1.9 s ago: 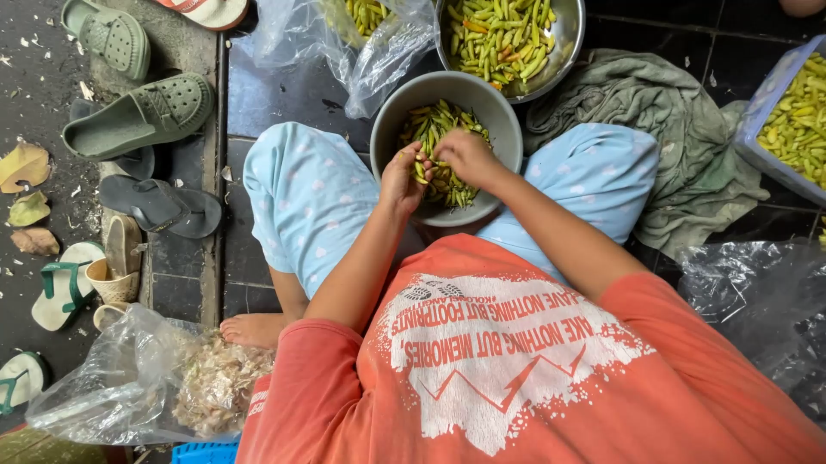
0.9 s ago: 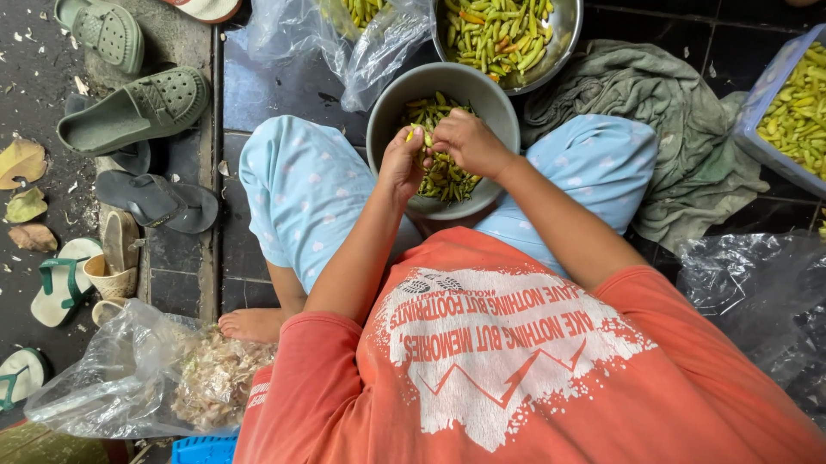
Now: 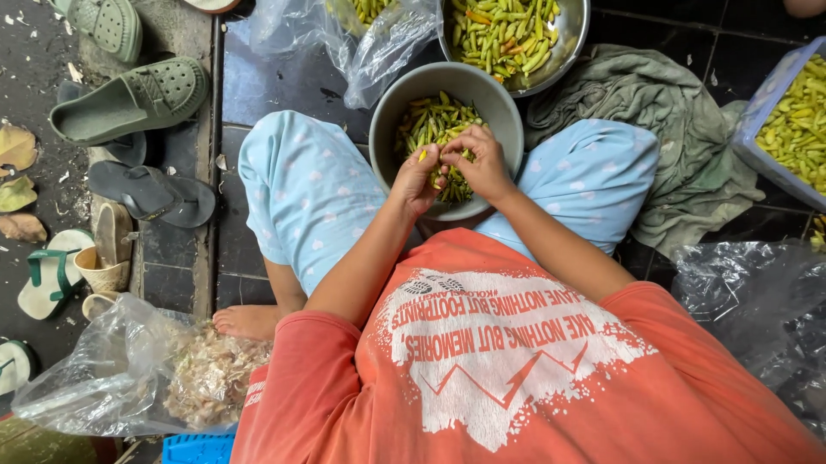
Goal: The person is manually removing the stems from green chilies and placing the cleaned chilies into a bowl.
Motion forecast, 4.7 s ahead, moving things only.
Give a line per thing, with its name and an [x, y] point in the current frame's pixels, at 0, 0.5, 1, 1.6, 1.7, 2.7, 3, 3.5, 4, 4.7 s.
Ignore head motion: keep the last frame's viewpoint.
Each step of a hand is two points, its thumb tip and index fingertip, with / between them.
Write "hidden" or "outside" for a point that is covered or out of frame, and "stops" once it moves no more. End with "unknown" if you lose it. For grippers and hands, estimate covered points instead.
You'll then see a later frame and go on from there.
handful of green chilies: [432, 168] [424, 168] [427, 163] [426, 170] [426, 169] [414, 148] [418, 131] [404, 147] [416, 149] [422, 143]
left hand: [436, 145]/[440, 146] [424, 154]/[424, 140] [434, 145]/[439, 143] [437, 178]/[436, 182] [429, 177]/[429, 177] [417, 124]/[419, 126] [428, 108]/[430, 109] [404, 120]/[406, 124] [418, 126]/[426, 130] [437, 133]/[439, 137]
right hand: [440, 153]/[444, 150] [426, 125]/[424, 120] [434, 152]/[433, 143] [429, 152]/[433, 164] [419, 151]/[427, 165] [436, 128]/[441, 116] [446, 104]/[448, 109] [436, 137]/[443, 135] [436, 149]/[442, 150] [436, 133]/[440, 127]

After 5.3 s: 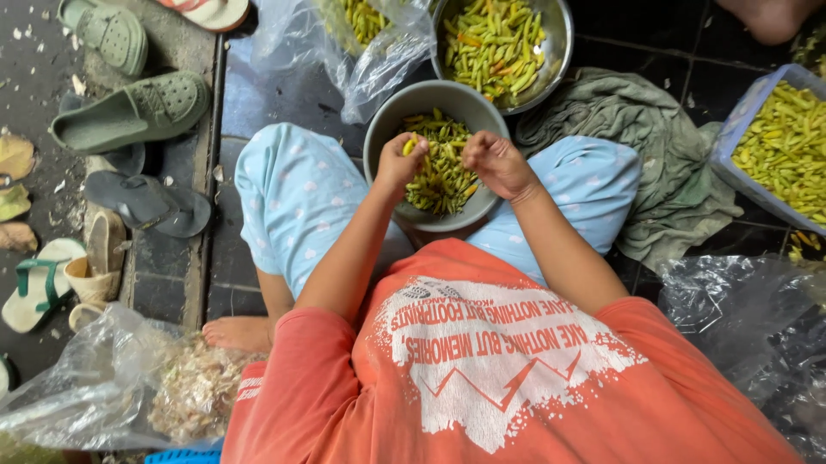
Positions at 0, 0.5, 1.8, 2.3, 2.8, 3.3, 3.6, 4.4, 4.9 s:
handful of green chilies: hidden hidden hidden [433, 147] [422, 156] [420, 156] [425, 154] [416, 160] [412, 150]
left hand: [427, 142]/[427, 144] outside [561, 174]/[577, 156] [442, 152]/[434, 140] [425, 157]/[425, 155] [430, 148]/[430, 148] [425, 136]/[429, 140] [429, 152]/[422, 146] [415, 137]/[417, 139]
right hand: [468, 156]/[474, 151] [457, 175]/[458, 173] [457, 153]/[461, 150] [446, 144]/[448, 133] [465, 144]/[457, 136] [434, 157]/[440, 153] [423, 155]/[437, 162] [429, 153]/[427, 142] [429, 136]/[431, 146]

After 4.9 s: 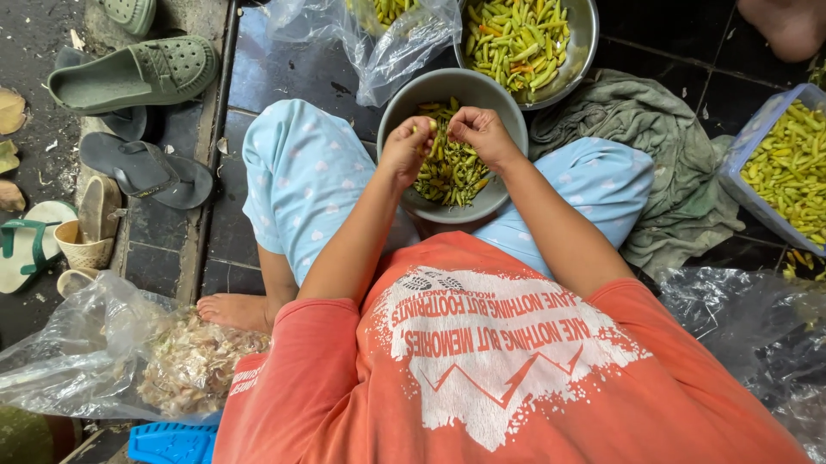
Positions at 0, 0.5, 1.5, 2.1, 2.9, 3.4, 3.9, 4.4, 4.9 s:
handful of green chilies: [425, 134] [417, 169] [429, 174] [424, 156] [422, 166] [423, 147] [420, 147] [424, 167] [431, 171]
left hand: [430, 121]/[431, 123] [417, 146]/[420, 150] [430, 163]/[428, 155] [436, 144]/[434, 142] [421, 143]/[425, 143] [434, 134]/[430, 128] [428, 136]/[432, 137] [420, 142]/[427, 137] [438, 151]/[440, 151]
right hand: [445, 121]/[446, 131] [437, 143]/[440, 140] [467, 140]/[454, 124] [442, 153]/[442, 149] [452, 139]/[452, 145] [434, 141]/[432, 130] [436, 153]/[452, 157] [452, 157]/[451, 145] [435, 155]/[441, 154]

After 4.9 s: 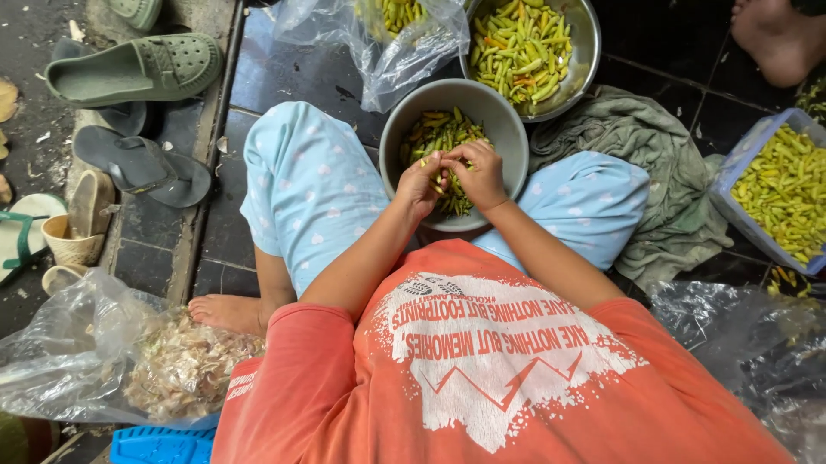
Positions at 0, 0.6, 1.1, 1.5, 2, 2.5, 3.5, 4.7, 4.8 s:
handful of green chilies: [432, 173] [432, 168] [379, 138] [377, 149] [416, 163] [430, 169] [419, 167] [420, 164] [433, 164]
left hand: [439, 153]/[442, 154] [451, 157]/[449, 160] [373, 109]/[386, 112] [371, 124]/[381, 123] [423, 142]/[422, 140] [446, 150]/[441, 150] [415, 136]/[427, 142] [418, 132]/[427, 136] [434, 134]/[441, 137]
right hand: [438, 157]/[444, 156] [452, 150]/[455, 157] [405, 148]/[413, 137] [401, 163]/[406, 152] [453, 162]/[453, 157] [450, 143]/[455, 143] [444, 148]/[447, 138] [449, 130]/[452, 129] [446, 131]/[451, 132]

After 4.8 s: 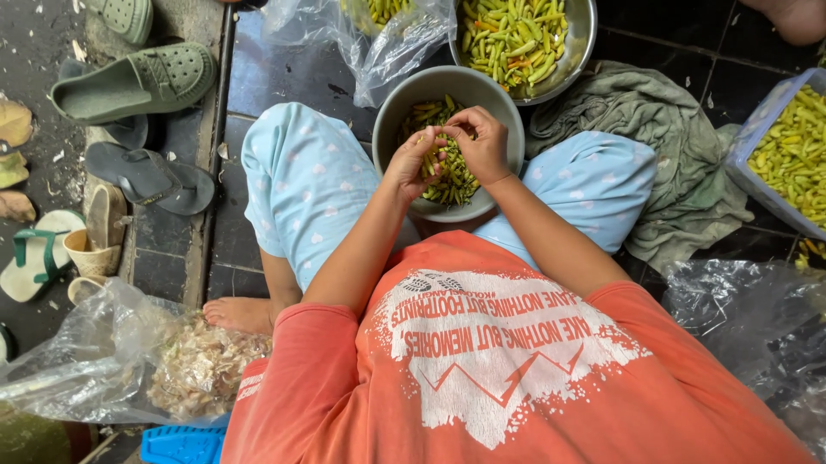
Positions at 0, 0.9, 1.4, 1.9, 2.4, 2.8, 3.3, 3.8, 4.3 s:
handful of green chilies: [432, 157] [416, 152] [412, 137] [376, 161] [412, 151] [400, 138] [397, 163] [429, 172] outside
left hand: [431, 126]/[439, 129] [431, 136]/[432, 131] [415, 113]/[422, 116] [375, 129]/[384, 136] [424, 137]/[425, 134] [391, 111]/[400, 117] [410, 138]/[411, 135] [430, 147]/[436, 147] outside
right hand: [441, 123]/[447, 124] [448, 124]/[448, 126] [446, 114]/[450, 117] [430, 140]/[432, 133] [428, 129]/[432, 131] [421, 125]/[427, 143] [414, 127]/[421, 126] [451, 162]/[457, 179] [455, 175]/[456, 172]

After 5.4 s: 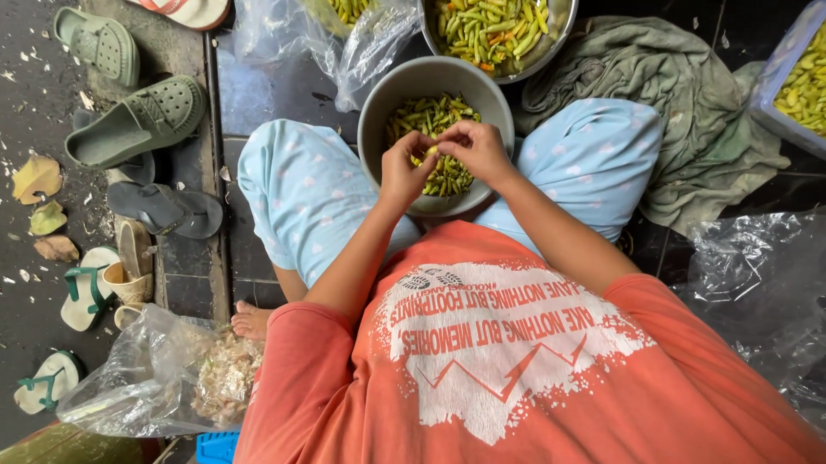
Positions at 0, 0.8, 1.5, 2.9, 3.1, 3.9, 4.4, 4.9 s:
clear plastic bag of peels: [168, 376] [168, 376] [168, 376] [207, 347] [210, 353] [205, 410] [202, 438] outside
small green chili: [432, 151] [404, 152] [419, 145] hidden hidden hidden hidden [150, 360]
left hand: [435, 154]/[434, 146] [404, 144]/[401, 142] [420, 145]/[420, 145] [271, 291]/[277, 292] [239, 290]/[246, 283] unknown
right hand: [434, 146]/[437, 138] [424, 138]/[425, 137] [423, 128]/[431, 136] [445, 157]/[448, 150] [442, 158]/[446, 153] [448, 153]/[450, 153] [448, 153]/[450, 152] [409, 138]/[413, 129]

